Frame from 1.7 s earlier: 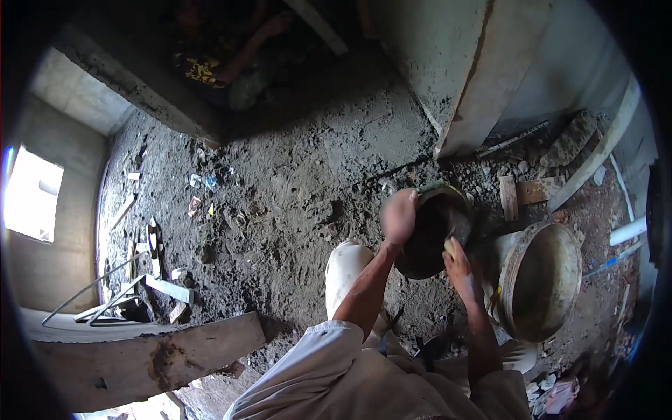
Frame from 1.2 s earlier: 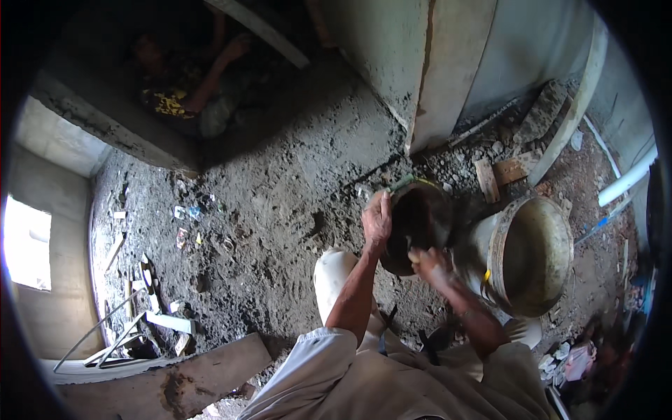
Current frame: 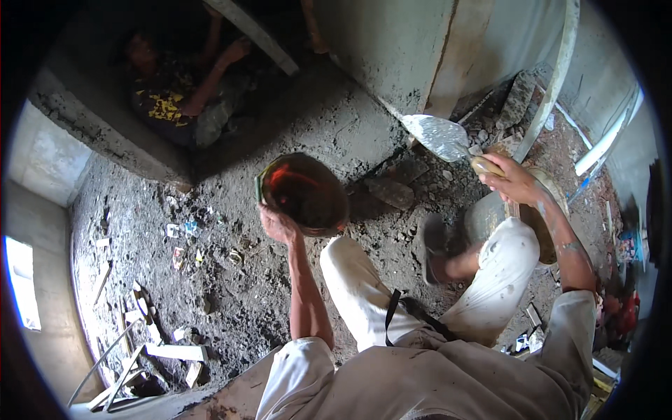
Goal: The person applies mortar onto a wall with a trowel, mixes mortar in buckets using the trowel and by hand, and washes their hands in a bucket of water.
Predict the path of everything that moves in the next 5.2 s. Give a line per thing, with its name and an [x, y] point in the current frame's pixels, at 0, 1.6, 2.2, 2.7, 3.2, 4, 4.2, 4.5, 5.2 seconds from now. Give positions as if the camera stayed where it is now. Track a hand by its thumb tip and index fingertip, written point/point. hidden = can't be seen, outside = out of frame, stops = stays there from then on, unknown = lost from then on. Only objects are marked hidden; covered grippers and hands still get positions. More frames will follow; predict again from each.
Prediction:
small dark red mortar bucket: [303, 195] [246, 265] [250, 217] [252, 183] [254, 189] [254, 181] [253, 180] [252, 183] [250, 191]
wooden-handled trowel: [452, 145] [301, 173] [358, 129] [355, 92] [322, 104] [314, 87] [317, 88] [335, 80] [328, 90]
left hand: [260, 203]/[270, 200] [209, 281]/[221, 286] [216, 226]/[202, 236] [220, 192]/[212, 196] [215, 198]/[210, 203] [215, 190]/[231, 198] [214, 190]/[231, 200] [215, 193]/[228, 201] [223, 206]/[209, 209]
right hand: [482, 175]/[479, 162] [315, 177]/[315, 174] [355, 124]/[360, 132] [357, 91]/[361, 96] [334, 121]/[337, 108] [315, 88]/[317, 93] [318, 86]/[319, 90] [335, 77]/[335, 80] [335, 104]/[340, 97]

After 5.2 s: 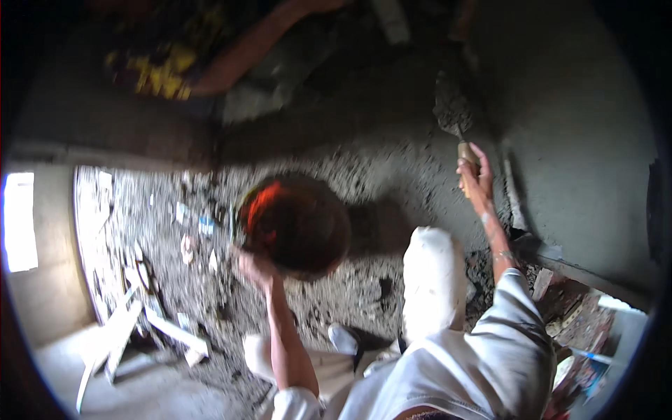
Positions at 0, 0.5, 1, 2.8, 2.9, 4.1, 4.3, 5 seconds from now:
small dark red mortar bucket: [292, 225] [295, 246] [292, 262] [296, 257] [301, 253] [283, 244] [293, 241] [294, 232]
wooden-handled trowel: [458, 123] [312, 212] [333, 266] [331, 233] [339, 229] [310, 229] [337, 244] [458, 260]
left hand: [251, 243]/[230, 242] [243, 245]/[262, 235] [237, 264]/[262, 265] [246, 256]/[262, 242] [245, 256]/[260, 242] [236, 254]/[251, 245] [246, 245]/[250, 234] [235, 251]/[226, 240]
right hand: [461, 158]/[469, 143] [319, 223]/[308, 217] [318, 278]/[322, 270] [332, 233]/[322, 225] [339, 240]/[334, 232] [334, 249]/[316, 236] [340, 254]/[338, 244] [463, 278]/[467, 274]

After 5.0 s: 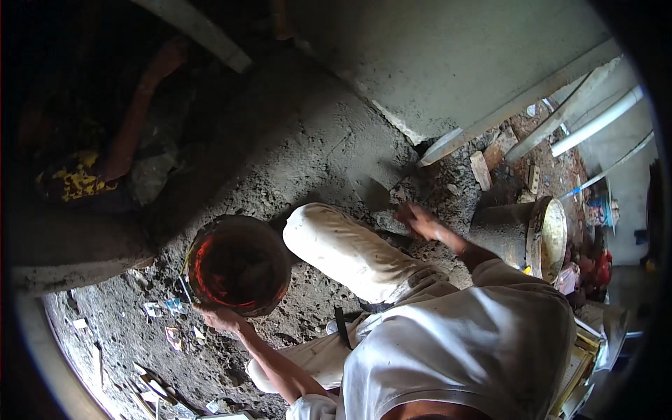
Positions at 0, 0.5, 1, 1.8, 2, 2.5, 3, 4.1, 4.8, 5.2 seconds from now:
small dark red mortar bucket: [237, 267] [238, 269] [237, 266] [224, 282] [228, 271] [328, 232] [392, 218] [385, 265] stops
wooden-handled trowel: [384, 204] [392, 182] [395, 154] [266, 236] [280, 260] [430, 264] stops
left hand: [201, 308]/[190, 304] [193, 308]/[199, 302] [202, 308]/[188, 306] [192, 306]/[205, 293] [201, 285]/[201, 277] [271, 226]/[271, 215] [338, 206]/[335, 203] [355, 308]/[335, 310] outside [480, 419]/[410, 402]
right hand: [394, 212]/[397, 207] [395, 181]/[396, 188] [397, 175]/[403, 164] [285, 253]/[273, 250] [293, 270]/[295, 270] [522, 249]/[527, 221] [567, 276]/[570, 264] [539, 258]/[537, 254] [549, 352]/[547, 347] [566, 343]/[563, 338]

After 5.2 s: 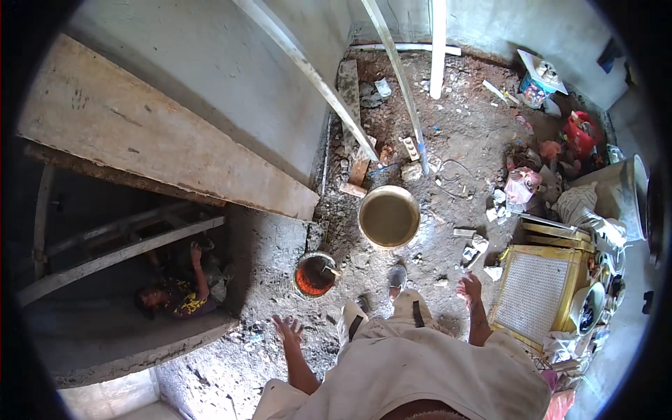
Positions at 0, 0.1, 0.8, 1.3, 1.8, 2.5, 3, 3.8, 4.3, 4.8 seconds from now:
left hand: [271, 316]/[274, 317] [269, 309]/[272, 309] [306, 286]/[316, 281] [374, 223]/[382, 224] [397, 210]/[399, 213] [388, 208]/[389, 211] [373, 223]/[376, 221] [410, 207]/[407, 201] [393, 231]/[385, 232] [385, 230]/[386, 232]
right hand: [460, 275]/[463, 270] [462, 282]/[465, 278] [439, 230]/[438, 227] [388, 205]/[386, 208] [391, 214]/[389, 218] [395, 201]/[393, 206] [385, 225]/[380, 221] [401, 211]/[396, 214] [396, 207]/[392, 211] [396, 222]/[393, 221]

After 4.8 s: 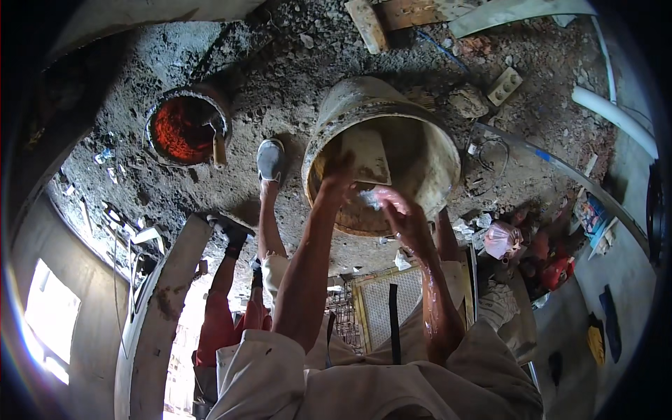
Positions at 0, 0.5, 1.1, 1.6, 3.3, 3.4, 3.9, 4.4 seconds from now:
rectangular plastering float: [365, 156] [372, 193] [348, 188] [348, 160] hidden hidden hidden hidden
left hand: [350, 154]/[347, 154] [353, 211]/[365, 205] [356, 226]/[355, 220] [184, 207]/[197, 197] [170, 262]/[168, 253] [177, 276]/[175, 266] [195, 319]/[197, 315] [207, 315]/[207, 316]
right hand: [382, 198]/[378, 186] [407, 192]/[403, 182] [372, 196]/[370, 181] [414, 149]/[400, 144] [125, 225]/[109, 203] [199, 212]/[181, 183] [419, 257]/[423, 249] unknown

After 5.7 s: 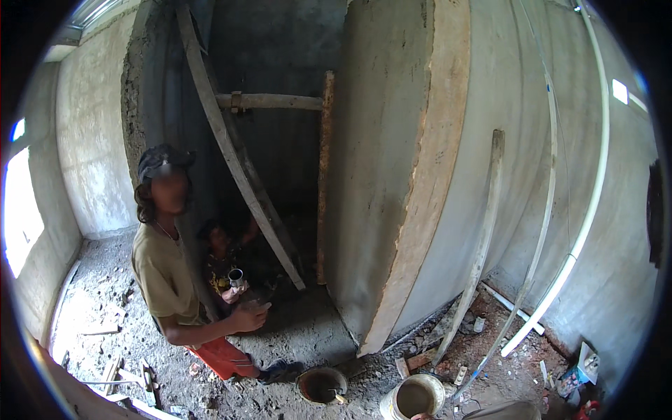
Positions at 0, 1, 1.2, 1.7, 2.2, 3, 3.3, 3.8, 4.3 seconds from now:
left hand: [250, 384]/[240, 377] outside outside outside outside outside outside outside outside
right hand: [406, 411]/[403, 405] outside/[402, 419] outside/[393, 416] [373, 364]/[359, 368] outside outside outside outside outside/[390, 417]

